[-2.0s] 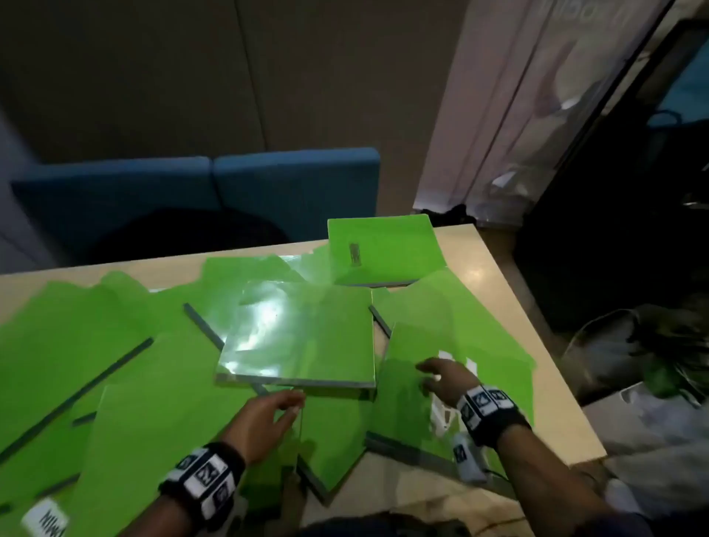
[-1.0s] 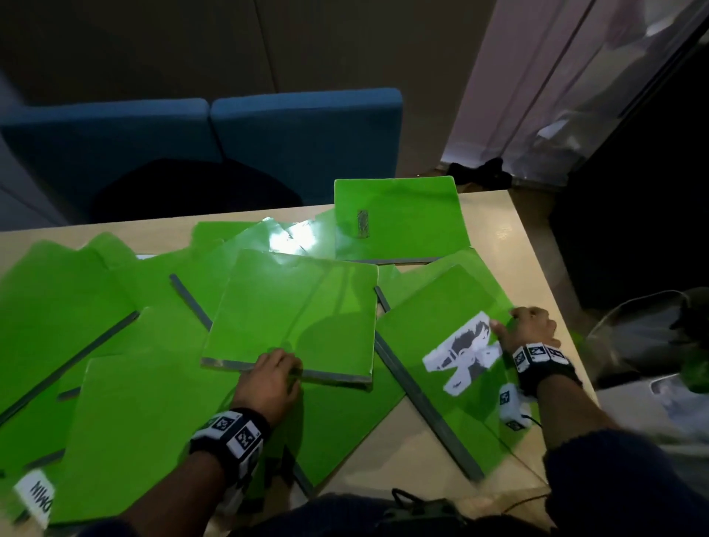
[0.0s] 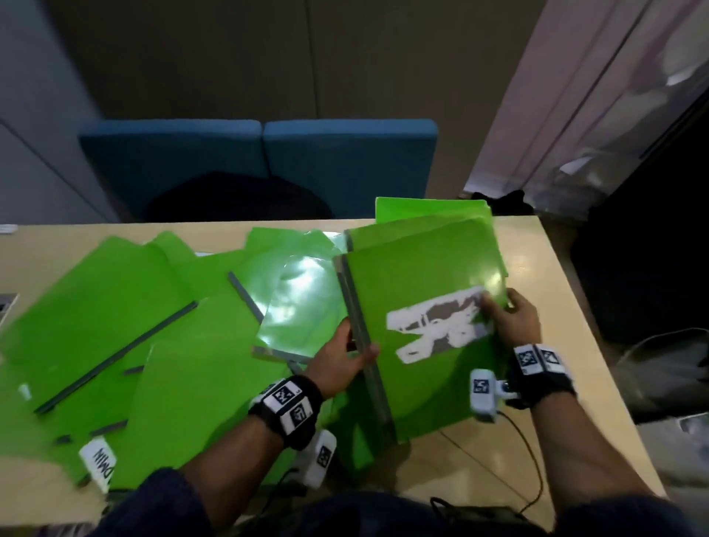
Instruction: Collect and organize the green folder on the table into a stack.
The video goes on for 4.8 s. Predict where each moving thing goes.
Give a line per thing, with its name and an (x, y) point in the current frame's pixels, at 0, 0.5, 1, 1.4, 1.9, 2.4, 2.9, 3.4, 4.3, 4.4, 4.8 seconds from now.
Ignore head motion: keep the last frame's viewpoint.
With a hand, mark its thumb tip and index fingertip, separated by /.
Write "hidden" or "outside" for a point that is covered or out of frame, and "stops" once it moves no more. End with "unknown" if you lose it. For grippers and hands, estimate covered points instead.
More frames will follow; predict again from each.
green folder bundle with torn white label: (427, 327) (270, 349) (267, 340) (278, 328) (283, 332) (287, 335) (288, 334) (297, 336) (234, 361) (281, 361) (227, 375)
plain green folder with grey spine: (305, 310) (369, 324) (374, 340) (365, 325) (381, 301) (448, 293) (499, 370) (467, 379) (313, 338) (281, 354) hidden
green folder with small dark sticker: (432, 210) (432, 210) (432, 210) (432, 210) (448, 249) (499, 399) hidden hidden hidden hidden hidden
plain green folder with grey spine: (260, 271) (260, 271) (260, 271) (260, 271) (260, 271) (260, 271) (260, 271) (260, 271) (260, 271) (260, 271) (296, 292)
left hand: (384, 342)/(357, 314) (217, 358)/(205, 361) (212, 348)/(209, 350) (231, 334)/(224, 337) (234, 336)/(227, 339) (238, 342)/(229, 347) (243, 338)/(232, 346) (254, 348)/(235, 347) (232, 347)/(233, 357) (241, 358)/(228, 366) (179, 388)/(158, 387)
right hand: (480, 296)/(484, 298) (373, 340)/(381, 307) (389, 320)/(412, 298) (383, 314)/(393, 288) (417, 298)/(431, 281) (493, 296)/(510, 290) (522, 373)/(568, 383) (504, 372)/(520, 377) (353, 322)/(385, 301) (326, 330)/(351, 299) (330, 327)/(371, 290)

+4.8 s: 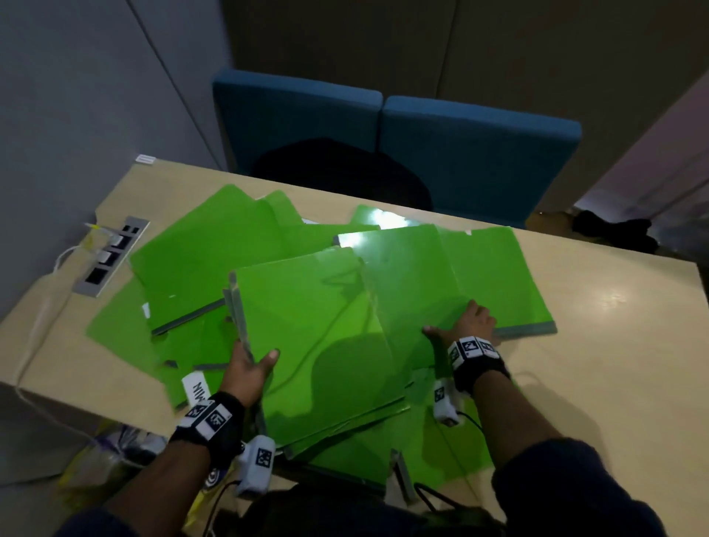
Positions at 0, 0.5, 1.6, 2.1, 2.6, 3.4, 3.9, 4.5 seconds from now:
green folder bundle with torn white label: (319, 349) (322, 356) (315, 359) (314, 364) (324, 363) (322, 360) (321, 356) (331, 348)
plain green folder with grey spine: (410, 288) (454, 375) (491, 320) (320, 356) hidden hidden hidden hidden
green folder with nicked edge: (493, 279) (493, 279) (493, 279) (493, 279) (466, 284) (479, 304) (595, 386) (538, 393)
left hand: (276, 349)/(255, 342) (278, 358)/(256, 349) (279, 360)/(255, 349) (272, 347)/(265, 350) (279, 354)/(258, 350) (278, 355)/(253, 350) (281, 350)/(256, 351) (293, 338)/(268, 341)
right hand: (424, 329)/(474, 301) (495, 378)/(529, 361) (519, 334)/(533, 337) (360, 352)/(390, 321) (460, 341)/(495, 346) (458, 354)/(467, 369) (569, 423)/(568, 451) (493, 424)/(502, 413)

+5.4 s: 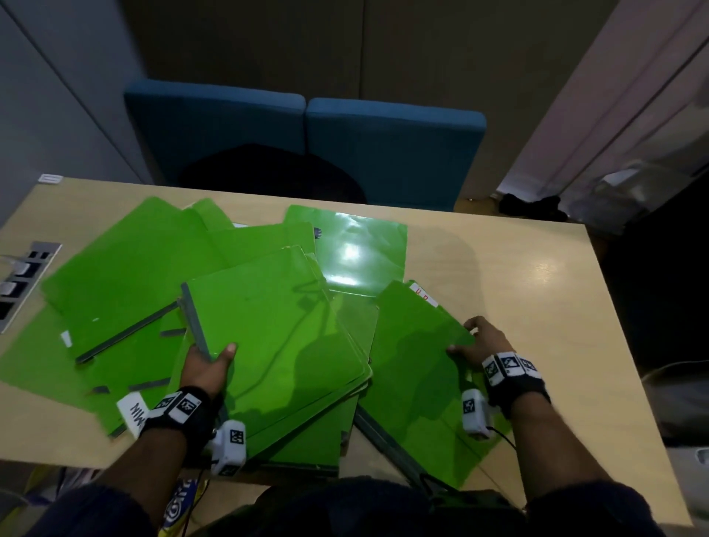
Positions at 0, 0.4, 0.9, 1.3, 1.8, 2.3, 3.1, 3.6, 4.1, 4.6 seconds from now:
green folder bundle with torn white label: (277, 345) (278, 348) (267, 345) (255, 347) (256, 347) (262, 342) (267, 341) (232, 362) (253, 356) (184, 366)
green folder with nicked edge: (430, 382) (460, 272) (261, 337) hidden hidden hidden hidden hidden hidden hidden
green folder with red H.R label: (421, 299) (518, 198) hidden hidden hidden hidden hidden hidden hidden hidden
green folder with black scribbles: (357, 249) (357, 249) (357, 249) (378, 270) (407, 289) (408, 266) (377, 248) hidden hidden hidden
green folder labelled I.T: (357, 321) (357, 321) (357, 321) (357, 321) (351, 335) (388, 328) (404, 320) (309, 317) (250, 354) (185, 367)
glossy green folder with grey spine: (266, 239) (266, 239) (266, 239) (266, 239) (266, 239) (266, 239) (266, 239) (266, 239) (266, 239) (277, 269)
left hand: (235, 343)/(205, 348) (231, 339)/(213, 346) (229, 349)/(215, 348) (202, 355)/(187, 359) (199, 358)/(191, 362) (214, 353)/(203, 359) (214, 356)/(203, 359) (213, 349)/(205, 356) (213, 355)/(196, 347) (130, 379)/(115, 373)
right hand: (446, 350)/(465, 331) (523, 260)/(535, 245) (319, 301)/(332, 283) (380, 323)/(389, 311) (367, 319)/(380, 297) (437, 327)/(461, 296) (465, 302)/(464, 280) (373, 296)/(377, 270) (319, 312)/(327, 312) (296, 308)/(322, 284)

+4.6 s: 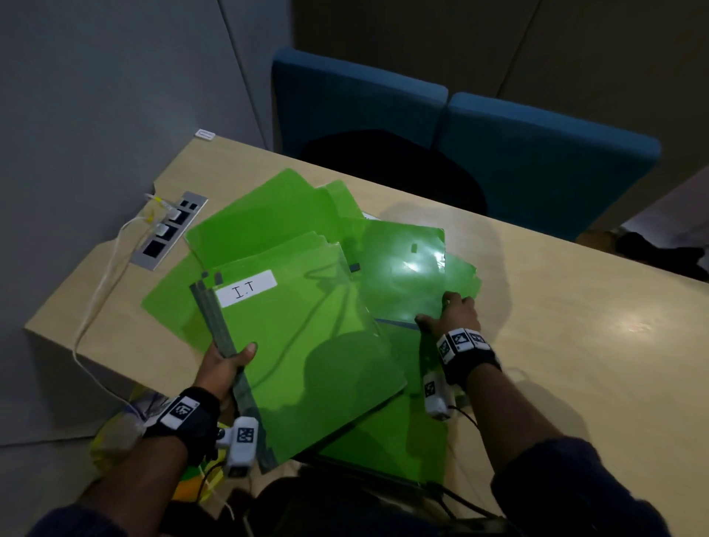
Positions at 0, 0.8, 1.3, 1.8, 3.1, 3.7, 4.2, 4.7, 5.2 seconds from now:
green folder bundle with torn white label: (299, 345) (308, 359) (306, 353) (330, 322) (304, 322) (327, 328) (359, 347) (309, 345) (310, 356)
green folder labelled I.T: (305, 349) (314, 361) (309, 354) (333, 320) (306, 325) (332, 328) hidden hidden hidden
glossy green folder with grey spine: (401, 271) (459, 303) (465, 330) (569, 360) (454, 407) (548, 331) (368, 342) hidden hidden
left hand: (254, 346)/(240, 335) (265, 358)/(252, 351) (265, 352)/(252, 350) (299, 325)/(279, 324) (268, 324)/(254, 325) (282, 322)/(267, 310) (302, 317)/(295, 313) (261, 343)/(246, 329) (268, 353)/(249, 336)
right hand: (417, 318)/(445, 299) (494, 377)/(493, 369) (463, 400)/(467, 397) (560, 435)/(566, 434) (481, 385)/(494, 336) (603, 323)/(606, 312) (416, 320)/(436, 303) (394, 330)/(427, 312) (422, 324)/(436, 305)

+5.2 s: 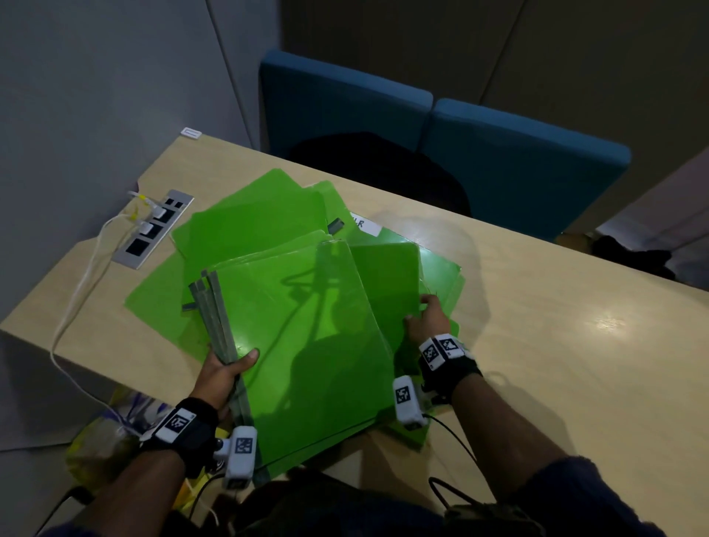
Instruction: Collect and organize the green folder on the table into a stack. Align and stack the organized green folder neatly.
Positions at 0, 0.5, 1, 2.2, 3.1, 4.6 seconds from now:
green folder bundle with torn white label: (299, 354) (301, 363) (317, 358) (287, 350) (319, 343) (409, 349)
dark green folder with grey spine: (388, 293) (412, 332) (450, 341) (443, 303) (346, 325) (415, 356)
left hand: (257, 351)/(237, 335) (256, 358)/(236, 340) (272, 354)/(256, 339) (237, 354)/(220, 341) (276, 337)/(269, 337) (375, 350)/(331, 301)
right hand: (410, 322)/(423, 303) (427, 349)/(452, 350) (496, 357)/(507, 347) (504, 307)/(511, 305) (407, 347)/(450, 331) (477, 315)/(479, 304)

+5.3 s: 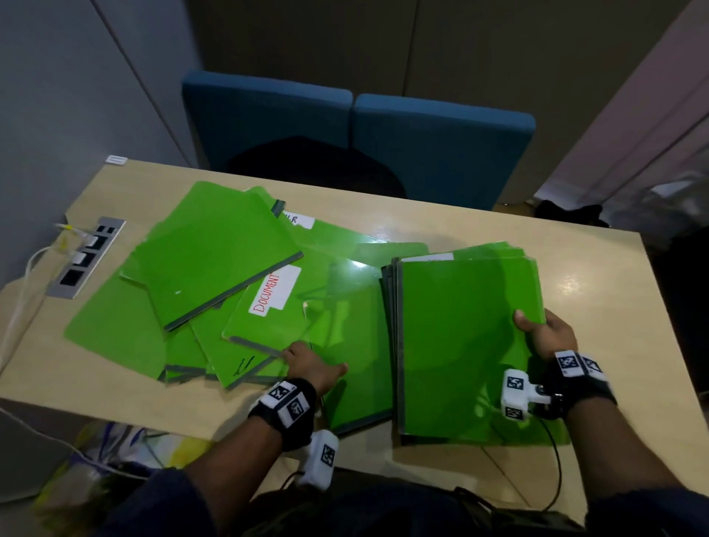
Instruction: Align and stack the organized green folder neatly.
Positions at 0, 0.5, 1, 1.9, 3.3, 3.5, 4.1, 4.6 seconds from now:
green folder bundle with torn white label: (468, 345) (464, 348) (475, 360) (422, 346) (432, 364) (434, 363) (448, 366) (489, 349)
plain green folder with grey spine: (360, 365) (353, 363) (355, 362) (293, 396) (284, 359) (286, 361) (249, 303) (408, 347)
green folder labelled DOCUMENT: (310, 297) (310, 297) (310, 297) (310, 297) (259, 277) (262, 273) (222, 197) (400, 252)
left hand: (346, 366)/(301, 348) (329, 375)/(309, 389) (341, 410)/(330, 387) (214, 425)/(218, 414) (255, 361)/(211, 358) (258, 357)/(213, 359) (201, 286)/(176, 284) (368, 308)/(346, 306)
right hand: (517, 314)/(520, 306) (509, 317)/(512, 319) (521, 332)/(526, 342) (455, 293)/(457, 288) (473, 329)/(474, 330) (473, 332)/(474, 333) (486, 331)/(487, 336) (498, 337)/(497, 344)

